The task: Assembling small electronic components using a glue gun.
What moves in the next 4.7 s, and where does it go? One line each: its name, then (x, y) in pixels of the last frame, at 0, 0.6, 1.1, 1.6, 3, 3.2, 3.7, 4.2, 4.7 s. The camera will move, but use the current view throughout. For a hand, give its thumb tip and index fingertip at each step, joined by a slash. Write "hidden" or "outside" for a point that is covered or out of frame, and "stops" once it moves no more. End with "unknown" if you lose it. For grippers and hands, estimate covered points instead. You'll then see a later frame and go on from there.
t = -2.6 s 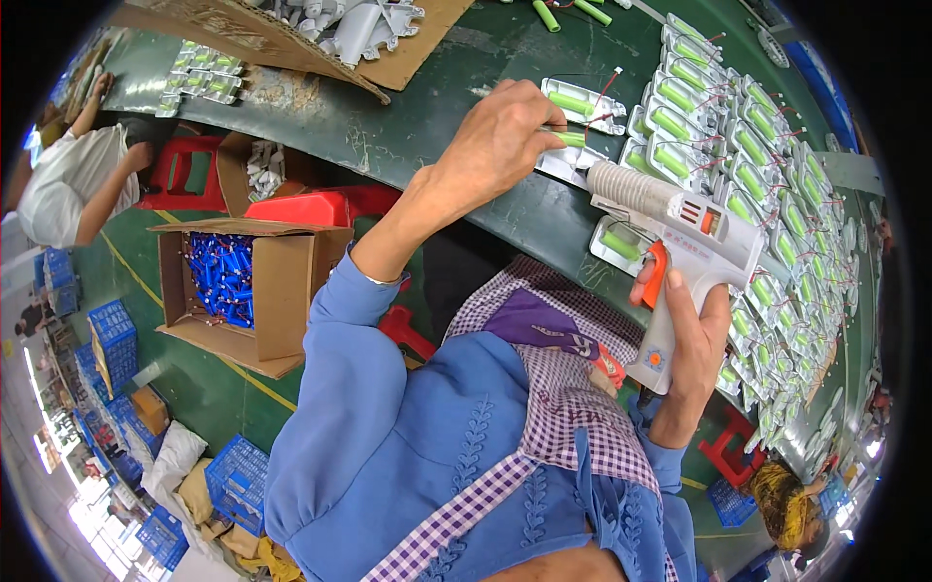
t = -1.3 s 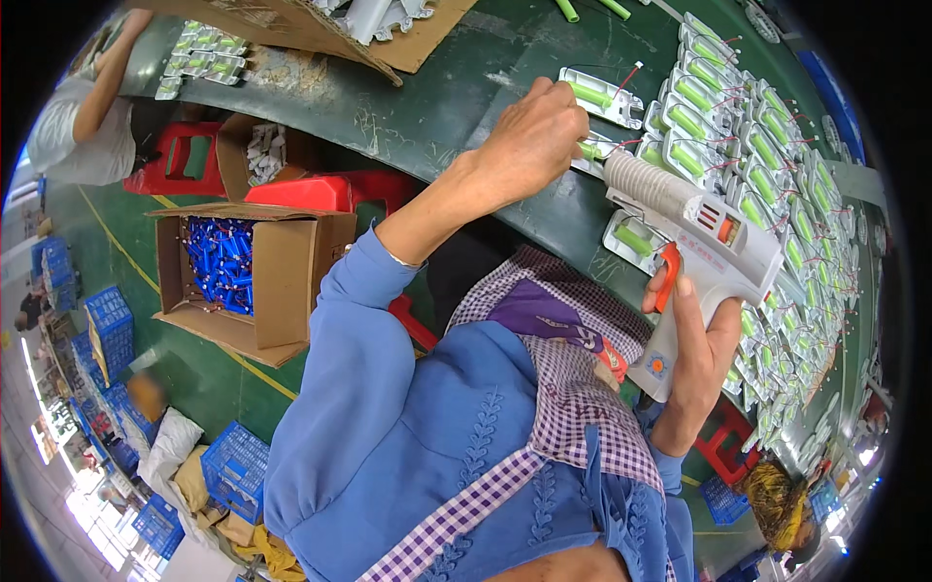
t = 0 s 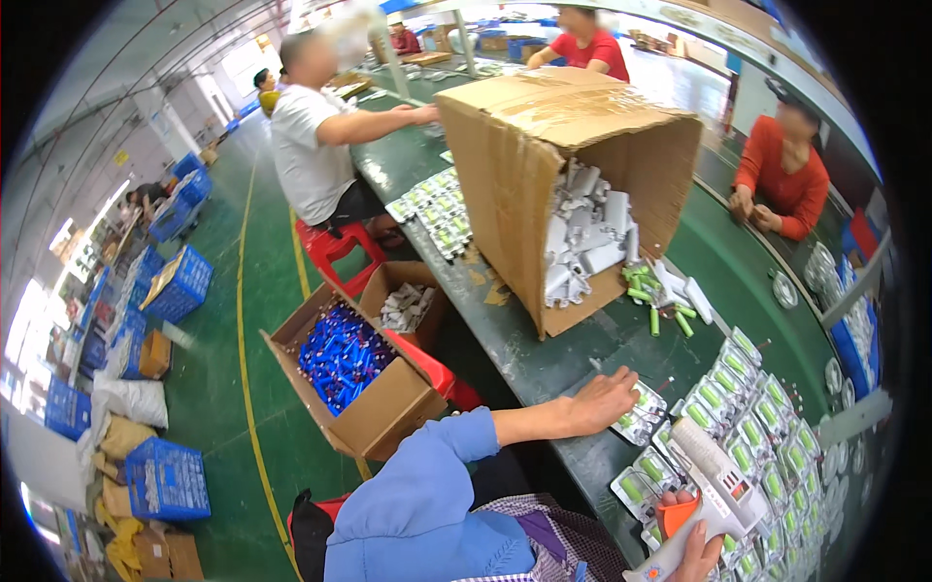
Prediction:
white hot glue gun: (717, 495) outside hidden outside hidden hidden hidden (768, 525) hidden
white casing with green battery: (647, 402) (716, 414) hidden hidden hidden hidden hidden hidden hidden
white plastic casing: (632, 426) (716, 458) hidden hidden hidden hidden hidden hidden hidden
green wired battery: (626, 419) (679, 430) hidden hidden hidden hidden hidden hidden hidden
white plastic casing: hidden hidden hidden hidden hidden hidden hidden (650, 393) (620, 415)
left hand: (620, 404)/(620, 401) (685, 413)/(686, 409) (771, 485)/(774, 481) (713, 363)/(713, 348) (708, 383)/(696, 366) (710, 385)/(697, 359) (681, 329)/(680, 315) (634, 373)/(648, 368) (681, 362)/(677, 351)

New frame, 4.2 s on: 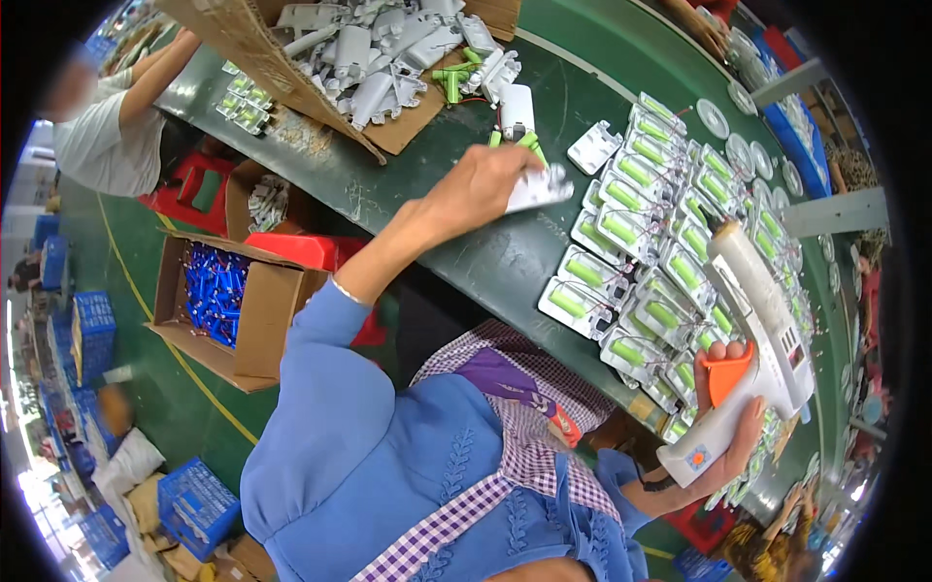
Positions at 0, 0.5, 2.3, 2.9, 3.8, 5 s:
white hot glue gun: (757, 342) hidden (611, 253) (634, 258) (638, 276) (636, 265)
white plastic casing: (539, 189) (516, 242) stops
white plastic casing: (594, 147) (598, 147) (527, 205) stops
green wired battery: hidden (482, 143) (461, 162) (458, 166) (534, 204) (535, 200)
left hand: (518, 167)/(535, 156) (581, 141)/(571, 131) (458, 169)/(440, 162) (455, 171)/(443, 158) (527, 205)/(519, 191) (528, 203)/(520, 192)

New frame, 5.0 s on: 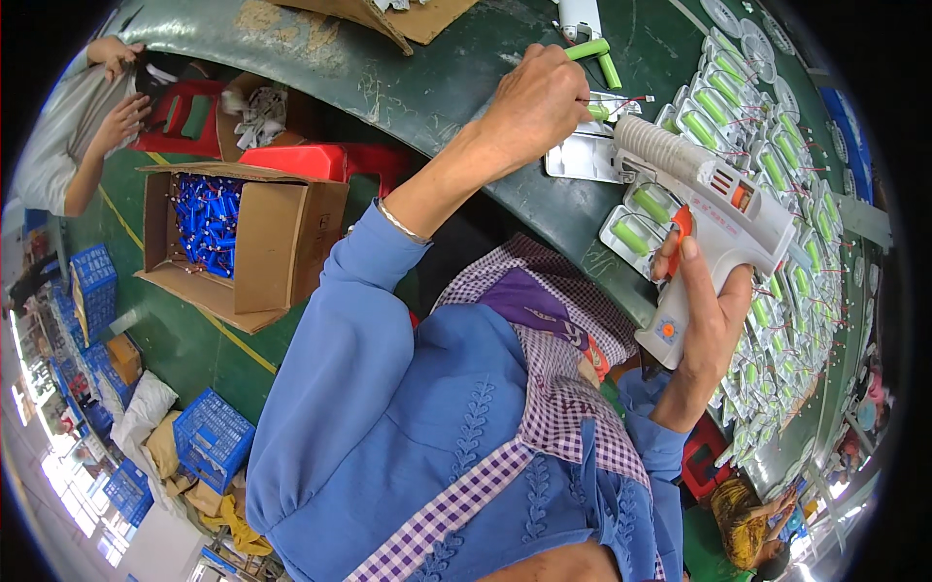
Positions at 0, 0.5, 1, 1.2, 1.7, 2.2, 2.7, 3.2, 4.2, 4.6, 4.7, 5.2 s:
white hot glue gun: (717, 214) (723, 217) (725, 232) (727, 235) (684, 235) (706, 250) (702, 249) (706, 250) (700, 244) (709, 263) (709, 265) (711, 251)
green wired battery: (587, 49) (587, 49) (590, 49) (600, 48) (480, 66) (458, 76) (451, 80) (452, 81) (536, 73) (592, 144) (594, 150) (589, 153)
left hand: (584, 112)/(574, 98) (583, 105)/(574, 91) (579, 46)/(564, 36) (586, 49)/(565, 41) (486, 81)/(475, 46) (471, 74)/(453, 62) (450, 85)/(435, 78) (444, 85)/(435, 71) (526, 90)/(512, 77) (583, 147)/(574, 124) (584, 151)/(577, 130) (575, 148)/(569, 130)
right hand: (691, 240)/(691, 221) (702, 249)/(699, 224) (714, 268)/(712, 228) (714, 272)/(712, 229) (673, 275)/(673, 237) (688, 284)/(688, 254) (684, 276)/(686, 252) (684, 283)/(684, 258) (685, 285)/(682, 246) (694, 306)/(695, 262) (695, 307)/(696, 263) (693, 294)/(698, 253)

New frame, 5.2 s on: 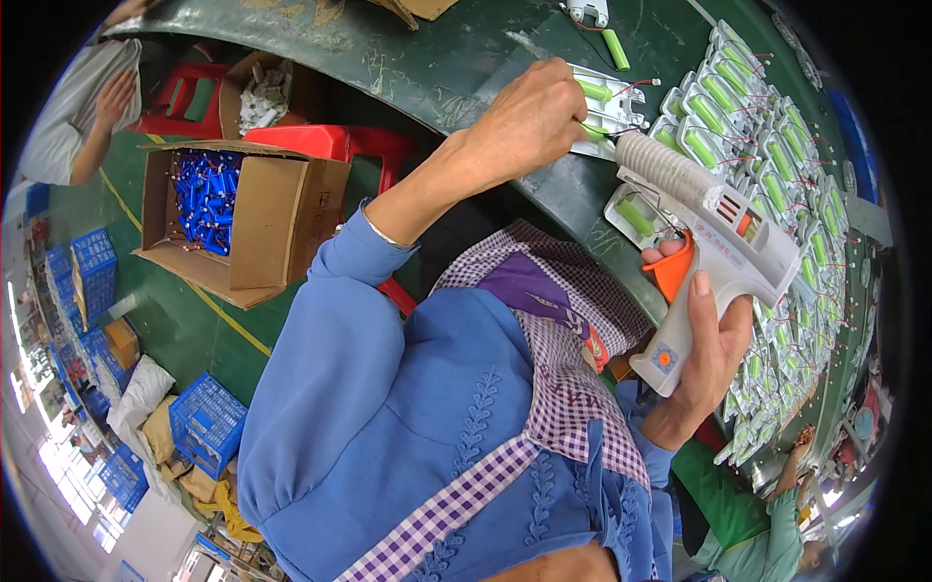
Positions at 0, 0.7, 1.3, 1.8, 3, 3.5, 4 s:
white hot glue gun: (718, 233) (718, 225) (714, 240) (728, 253) (715, 250) (721, 247) (712, 258)
white plastic casing: (594, 143) (594, 143) (594, 143) (594, 143) (594, 143) (603, 143) (634, 147)
green wired battery: (594, 134) (595, 136) (596, 134) (595, 133) (578, 126) (579, 128) (563, 127)
left hand: (580, 128)/(574, 110) (584, 131)/(575, 113) (581, 131)/(574, 120) (583, 128)/(575, 111) (570, 108)/(563, 98) (570, 108)/(566, 95) (558, 106)/(556, 98)
right hand: (700, 275)/(705, 236) (699, 259)/(702, 234) (694, 274)/(694, 249) (721, 294)/(719, 255) (718, 287)/(710, 242) (726, 289)/(718, 244) (714, 289)/(697, 243)

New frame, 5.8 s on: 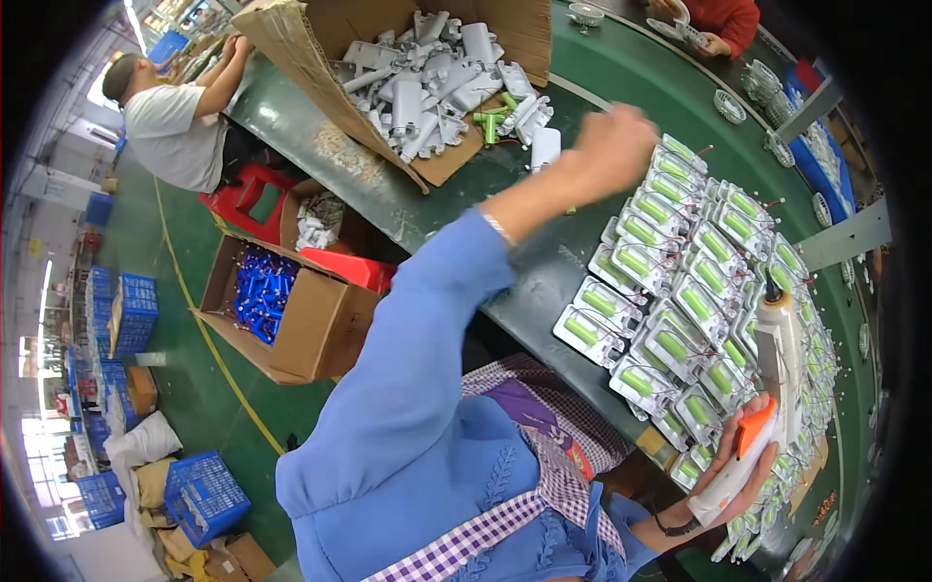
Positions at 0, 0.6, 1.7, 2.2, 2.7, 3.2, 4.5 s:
white hot glue gun: (775, 390) (742, 368) (745, 340) (735, 357) (726, 357) (712, 355) (596, 245)
white plastic casing: (545, 148) (557, 151) (521, 224) stops
white plastic casing: hidden hidden hidden hidden (528, 275) (545, 253) (537, 256)
green wired battery: (560, 198) (560, 198) (560, 198) (560, 198) (560, 198) (560, 198) (488, 190)
left hand: (642, 155)/(637, 147) (557, 166)/(527, 115) (565, 137)/(556, 136) (578, 140)/(573, 137) (503, 285)/(507, 278) (534, 251)/(525, 240) (486, 196)/(476, 182)
right hand: (773, 448)/(768, 399) (758, 430)/(742, 376) (747, 398)/(723, 356) (747, 407)/(721, 363) (741, 425)/(723, 366) (731, 425)/(707, 365) (590, 266)/(592, 255)

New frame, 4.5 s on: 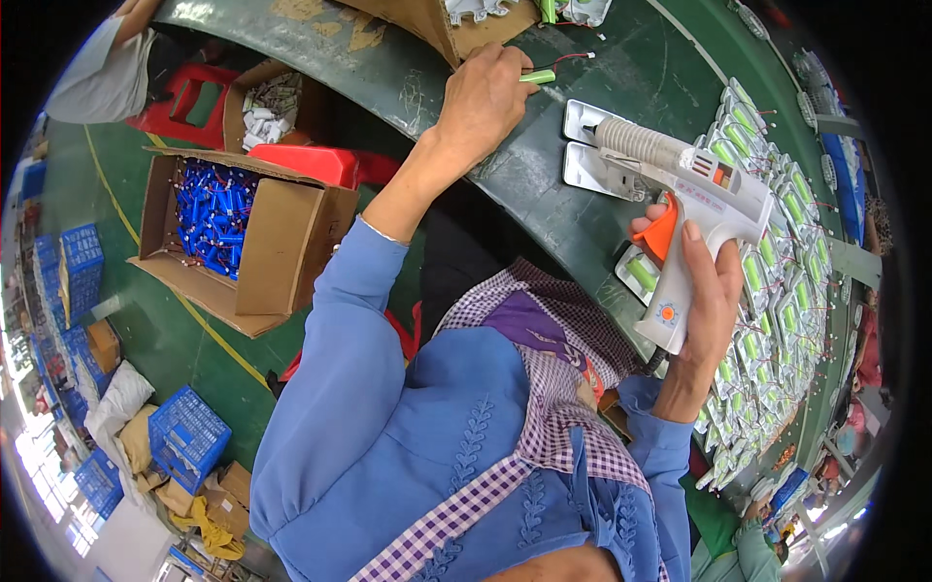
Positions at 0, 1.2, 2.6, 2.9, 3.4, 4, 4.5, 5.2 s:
white hot glue gun: (696, 196) (712, 217) (721, 222) (717, 205) (719, 209) (719, 223) (725, 247) (693, 252)
green wired battery: (536, 77) (591, 91) (606, 131) (604, 130) (605, 128) (605, 124) (595, 128) (595, 128)
left hand: (532, 83)/(521, 64) (579, 97)/(569, 83) (578, 121)/(577, 112) (576, 120)/(578, 111) (578, 118)/(580, 109) (589, 116)/(586, 102) (566, 33)/(557, 19) (585, 64)/(562, 62)
right hand: (692, 223)/(682, 202) (704, 237)/(695, 219) (715, 253)/(706, 229) (708, 232)/(699, 217) (708, 237)/(698, 219) (707, 252)/(698, 231) (718, 278)/(712, 238) (690, 287)/(680, 251)

